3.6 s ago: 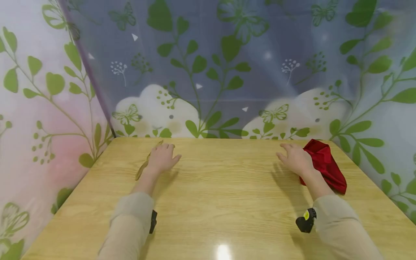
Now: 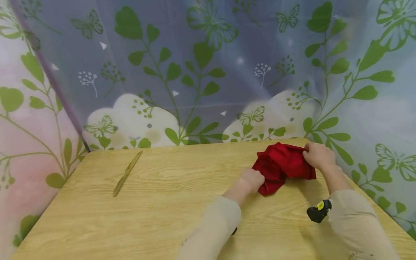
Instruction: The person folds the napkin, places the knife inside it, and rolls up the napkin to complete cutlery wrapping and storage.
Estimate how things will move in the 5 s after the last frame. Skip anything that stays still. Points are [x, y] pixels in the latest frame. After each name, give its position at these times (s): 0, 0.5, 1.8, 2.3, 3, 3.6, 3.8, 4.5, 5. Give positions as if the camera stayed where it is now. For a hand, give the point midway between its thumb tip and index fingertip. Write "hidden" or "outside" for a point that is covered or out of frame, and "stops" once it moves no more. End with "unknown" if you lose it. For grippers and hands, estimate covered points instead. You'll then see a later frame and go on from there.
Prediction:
red cloth napkin: [282, 165] [272, 161] [236, 174] [231, 177] [227, 172] [220, 167] [218, 164] [206, 160] [197, 156]
left hand: [254, 183] [220, 171] [194, 149] [200, 142] [187, 133] [177, 125] [174, 121] [154, 114] [137, 116]
right hand: [300, 152] [299, 142] [250, 156] [214, 147] [216, 151] [226, 142] [225, 136] [229, 136] [252, 140]

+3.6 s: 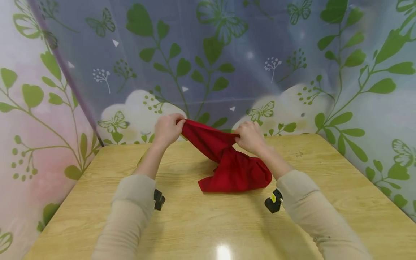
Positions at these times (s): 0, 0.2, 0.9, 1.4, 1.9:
red cloth napkin: [229, 162] [227, 159] [216, 156] [206, 151] [204, 144]
left hand: [187, 121] [184, 117] [165, 110] [148, 112] [135, 114]
right hand: [235, 138] [234, 132] [238, 131] [261, 136] [275, 114]

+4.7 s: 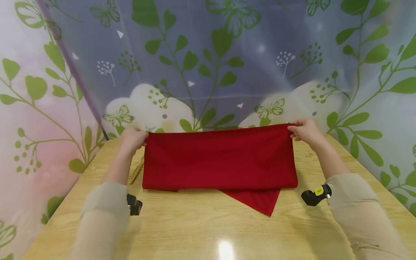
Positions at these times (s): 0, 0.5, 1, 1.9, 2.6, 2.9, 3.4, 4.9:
left hand: [150, 137] [153, 129] [173, 147] [155, 169] [163, 156] [179, 178] [179, 182] [179, 194]
right hand: [284, 127] [279, 116] [262, 134] [283, 170] [271, 158] [256, 178] [255, 183] [264, 177]

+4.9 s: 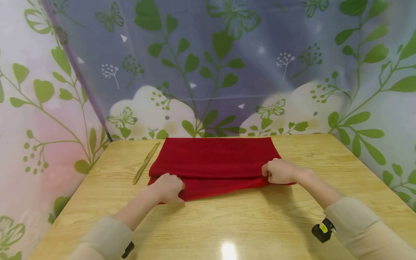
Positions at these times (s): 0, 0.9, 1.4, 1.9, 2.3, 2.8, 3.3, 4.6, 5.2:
red cloth napkin: [220, 166] [221, 164] [221, 154] [222, 165] [224, 174] [223, 183] stops
left hand: [181, 194] [162, 181] [159, 147] [155, 162] [156, 182] [152, 202] [163, 203] [168, 209] [173, 210]

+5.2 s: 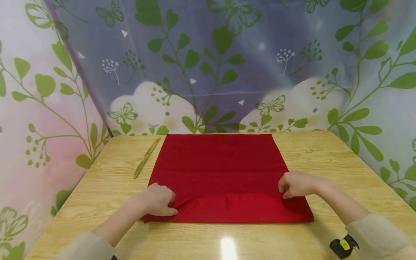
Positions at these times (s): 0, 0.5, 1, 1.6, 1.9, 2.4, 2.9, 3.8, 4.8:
red cloth napkin: [222, 179] [222, 182] [222, 186] [222, 186] [222, 186] [222, 185] [223, 185] [225, 184] [225, 188]
left hand: [173, 204] [165, 206] [165, 223] [168, 212] [170, 209] [174, 208] [175, 208] [179, 209] [167, 230]
right hand: [279, 194] [284, 204] [287, 226] [277, 200] [277, 198] [279, 195] [280, 194] [278, 190] [292, 226]

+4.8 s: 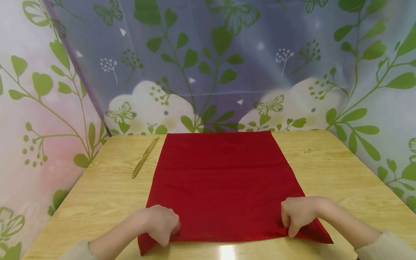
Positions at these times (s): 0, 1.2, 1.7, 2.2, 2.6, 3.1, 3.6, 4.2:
red cloth napkin: [224, 187] [224, 191] [221, 192] [219, 192] [217, 193] [214, 194] [212, 197] [206, 191]
left hand: [166, 229] [156, 242] [181, 231] [195, 201] [204, 181] [216, 173] [237, 169] [221, 151]
right hand: [290, 225] [311, 217] [291, 196] [282, 181] [272, 179] [257, 172] [247, 168] [256, 156]

